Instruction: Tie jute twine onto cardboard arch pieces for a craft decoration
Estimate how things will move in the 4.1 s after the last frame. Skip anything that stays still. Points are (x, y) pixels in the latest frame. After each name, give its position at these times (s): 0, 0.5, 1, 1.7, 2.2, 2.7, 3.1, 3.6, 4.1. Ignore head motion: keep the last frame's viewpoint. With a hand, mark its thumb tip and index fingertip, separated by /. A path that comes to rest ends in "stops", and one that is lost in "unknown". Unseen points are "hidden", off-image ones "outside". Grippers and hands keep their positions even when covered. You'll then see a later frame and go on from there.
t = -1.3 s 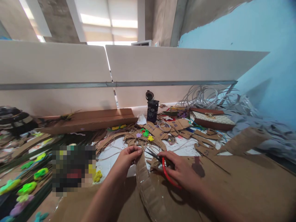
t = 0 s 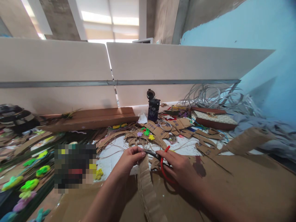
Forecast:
cardboard crescent arch: (147, 191) (146, 190) (144, 193) (142, 188) (139, 186) (138, 184) (137, 171) (138, 164) (144, 155)
red-handled scissors: (161, 160) (165, 160) (195, 161) (203, 163) stops
jute twine strand: (145, 150) (145, 148) (149, 151) (148, 152) (150, 154) (151, 156) (150, 151) (150, 147) (151, 145)
left hand: (147, 155)/(144, 155) (148, 153)/(144, 154) (152, 154)/(146, 154) (149, 154)/(147, 154) (150, 156)/(148, 159) (152, 158)/(147, 163) (150, 153)/(146, 158) (149, 151)/(145, 155) (148, 150)/(144, 155)
right hand: (164, 163)/(156, 154) (167, 163)/(159, 154) (202, 162)/(194, 157) (147, 151)/(154, 156) (150, 152)/(154, 157) (151, 155)/(156, 160) (154, 147)/(157, 154) (156, 144)/(159, 151) (158, 142)/(160, 149)

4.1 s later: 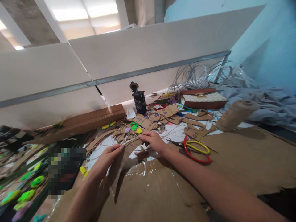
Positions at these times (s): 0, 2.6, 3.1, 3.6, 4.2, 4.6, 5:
cardboard crescent arch: (125, 152) (86, 134) (113, 136) (122, 138) (127, 145) (131, 137) (127, 128)
jute twine strand: (132, 141) (156, 107) (189, 119) (166, 118) (128, 140) (132, 132) (141, 122)
left hand: (128, 147)/(127, 151) (83, 140)/(85, 138) (108, 142)/(109, 143) (110, 142)/(111, 145) (119, 143)/(120, 152) (117, 142)/(116, 148) (106, 139)/(105, 143)

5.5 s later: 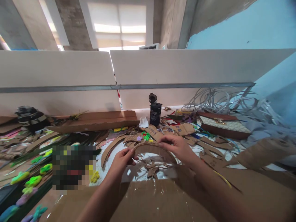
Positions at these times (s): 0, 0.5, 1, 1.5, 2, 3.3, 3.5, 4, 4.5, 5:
cardboard crescent arch: (152, 148) (142, 150) (142, 154) stops
jute twine strand: (150, 143) (138, 147) (140, 151) (140, 151) (139, 152) stops
left hand: (138, 148)/(135, 154) (139, 150)/(139, 153) (141, 152)/(142, 153) (142, 152)/(143, 154) (144, 156)/(144, 155) (144, 158)/(144, 159) stops
right hand: (159, 144)/(158, 145) (141, 150)/(142, 153) (142, 152)/(143, 155) (142, 151)/(141, 153) (142, 150)/(141, 153) (143, 150)/(142, 152) stops

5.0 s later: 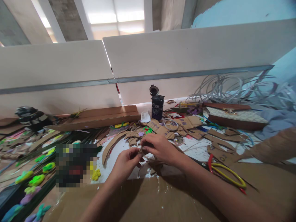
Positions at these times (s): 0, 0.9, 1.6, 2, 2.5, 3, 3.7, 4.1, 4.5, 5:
left hand: (145, 154)/(146, 157) (145, 155)/(148, 150) (143, 153)/(143, 156) (143, 153)/(144, 157) (140, 152)/(139, 157) (140, 153)/(141, 155) (140, 153)/(142, 148) (140, 154)/(143, 149) (141, 153)/(145, 151) (142, 153)/(145, 151)

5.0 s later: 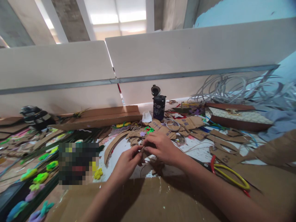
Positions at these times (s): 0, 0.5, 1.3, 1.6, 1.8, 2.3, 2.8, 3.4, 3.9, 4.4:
left hand: (144, 153)/(147, 151) (143, 152)/(145, 154) (145, 151)/(144, 156) (145, 151)/(143, 156) (143, 151)/(141, 157) (141, 150)/(139, 156) (141, 149)/(137, 154) (140, 150)/(138, 155) stops

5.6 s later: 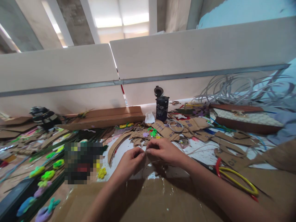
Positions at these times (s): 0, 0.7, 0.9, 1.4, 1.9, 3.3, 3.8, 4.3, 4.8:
cardboard crescent arch: (149, 156) (148, 155) (148, 155) (149, 157) (141, 134) (144, 148) (146, 149) (146, 151) (147, 153)
jute twine strand: (146, 151) (145, 149) (145, 149) (145, 152) (143, 129) (145, 142) (146, 144) (146, 145) (147, 147)
left hand: (147, 154)/(145, 159) (145, 151)/(141, 158) (145, 152)/(141, 158) (145, 154)/(144, 159) (132, 142)/(129, 146) (139, 148)/(137, 150) (141, 150)/(139, 152) (141, 153)/(142, 155) (144, 153)/(143, 156)
right hand: (149, 151)/(147, 152) (151, 151)/(147, 147) (151, 152)/(147, 149) (150, 151)/(146, 150) (152, 142)/(149, 141) (154, 138)/(155, 139) (154, 138)/(155, 139) (154, 140)/(154, 142) (153, 142)/(153, 144)

